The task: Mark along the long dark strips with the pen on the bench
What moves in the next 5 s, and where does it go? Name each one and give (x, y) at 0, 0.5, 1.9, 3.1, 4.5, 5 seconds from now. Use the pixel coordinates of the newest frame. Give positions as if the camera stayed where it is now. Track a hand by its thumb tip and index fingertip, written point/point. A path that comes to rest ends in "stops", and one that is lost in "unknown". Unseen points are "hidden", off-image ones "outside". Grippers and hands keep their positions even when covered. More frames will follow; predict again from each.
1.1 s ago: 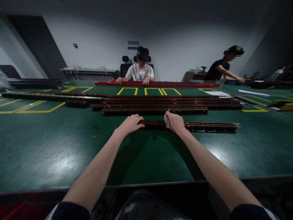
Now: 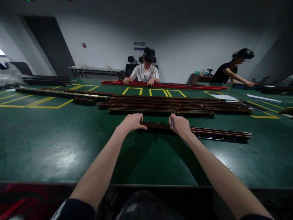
grey marking pen: (173, 122) (174, 114) (155, 112) (158, 112) (163, 111) (164, 111)
left hand: (147, 129)/(142, 123) (141, 115)/(139, 121) (139, 117)/(138, 124) (139, 117)/(137, 125) (144, 117)/(143, 123) (144, 117)/(143, 124)
right hand: (170, 119)/(170, 121) (168, 112)/(166, 112) (146, 112)/(148, 116) (149, 112)/(152, 116) (155, 112)/(157, 116) (157, 112)/(158, 116)

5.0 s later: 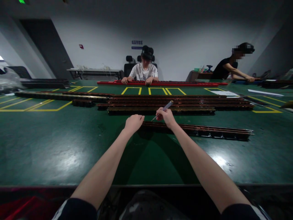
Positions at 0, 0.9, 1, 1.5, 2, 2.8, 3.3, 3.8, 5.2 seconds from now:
bundle of long dark glossy strips: (190, 130) (186, 130) (185, 130) (185, 130) (185, 130) (185, 130) (184, 129) (179, 129) (175, 129)
left hand: (143, 117)/(143, 123) (138, 116)/(138, 123) (137, 116)/(137, 122) (137, 116)/(138, 122) (137, 116)/(138, 122) (141, 116)/(141, 122) (147, 117)/(145, 123) (141, 116)/(141, 124) (138, 116)/(138, 124)
right hand: (156, 111)/(158, 114) (152, 112)/(154, 116) (152, 112)/(154, 116) (157, 111)/(158, 115) (159, 110)/(160, 115) (160, 109)/(161, 114) (159, 109)/(161, 114) (155, 111)/(156, 115) (162, 111)/(162, 114)

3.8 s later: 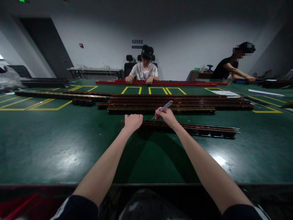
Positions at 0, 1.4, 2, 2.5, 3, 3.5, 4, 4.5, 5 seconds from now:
grey marking pen: (162, 110) (168, 110) (169, 109) (168, 109) (165, 108) stops
bundle of long dark glossy strips: (179, 128) (175, 128) (175, 128) (175, 128) (172, 128) (171, 128) (168, 127) stops
right hand: (155, 111)/(156, 115) (162, 110)/(162, 114) (164, 109)/(164, 113) (162, 109)/(163, 114) (158, 109)/(160, 114) (158, 110)/(159, 114) stops

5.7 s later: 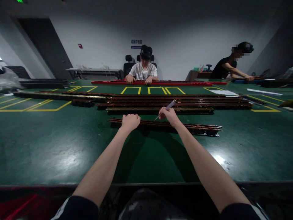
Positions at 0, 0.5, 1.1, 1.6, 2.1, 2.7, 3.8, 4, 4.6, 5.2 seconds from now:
bundle of long dark glossy strips: (163, 126) (163, 126) (163, 126) (163, 127) (163, 127) (159, 126) (155, 126) stops
left hand: (139, 116)/(138, 122) (139, 116)/(138, 123) (145, 116)/(144, 120) (151, 119)/(150, 122) (151, 119)/(151, 121) (147, 117)/(146, 122) (143, 117)/(142, 123) stops

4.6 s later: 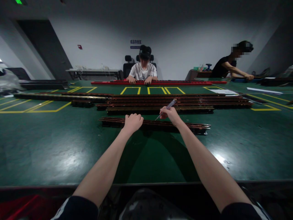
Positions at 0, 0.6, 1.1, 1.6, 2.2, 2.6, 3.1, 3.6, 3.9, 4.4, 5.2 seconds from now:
bundle of long dark glossy strips: (153, 125) (154, 125) (153, 126) (153, 125) (148, 124) (146, 124) (146, 124) (144, 124) stops
left hand: (142, 116)/(141, 123) (142, 117)/(141, 122) (150, 117)/(150, 122) (151, 119)/(151, 124) (147, 117)/(146, 122) (146, 117)/(145, 122) (146, 117)/(144, 122) (144, 116)/(142, 122) (143, 116)/(142, 122) (142, 116)/(141, 122) (150, 118)/(151, 122)

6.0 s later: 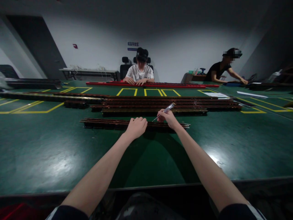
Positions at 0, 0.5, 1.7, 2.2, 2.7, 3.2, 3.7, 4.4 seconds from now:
grey marking pen: (164, 112) (165, 112) (173, 111) (173, 111) (171, 112) (170, 112) (171, 112) (175, 111)
bundle of long dark glossy strips: (136, 125) (134, 126) (135, 125) (134, 126) (131, 126) (127, 125) stops
left hand: (147, 121)/(146, 125) (147, 121)/(146, 125) (147, 122)/(146, 125) (154, 127)/(153, 122) (151, 126)/(150, 123) (148, 125)/(150, 122) stops
right hand: (156, 112)/(158, 116) (157, 112)/(159, 116) (167, 112)/(169, 115) (167, 112)/(168, 115) (163, 113)/(164, 116) (161, 114)/(163, 117) (164, 114)/(164, 117) (169, 113)/(169, 116)

